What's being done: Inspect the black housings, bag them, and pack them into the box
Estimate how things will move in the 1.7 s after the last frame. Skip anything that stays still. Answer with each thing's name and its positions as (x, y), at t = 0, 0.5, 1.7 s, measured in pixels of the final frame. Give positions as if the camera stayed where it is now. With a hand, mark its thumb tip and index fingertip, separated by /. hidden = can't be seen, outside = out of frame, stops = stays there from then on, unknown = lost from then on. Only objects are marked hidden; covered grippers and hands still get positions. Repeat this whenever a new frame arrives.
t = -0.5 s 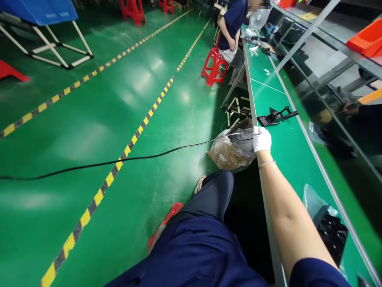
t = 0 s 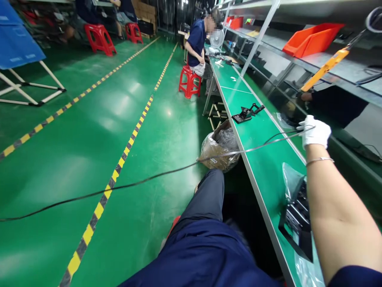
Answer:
teal-handled soldering iron with black cord: (143, 181) (172, 112) (218, 146)
right hand: (299, 114)/(296, 126) (224, 131)/(216, 124) (231, 176)/(226, 174)

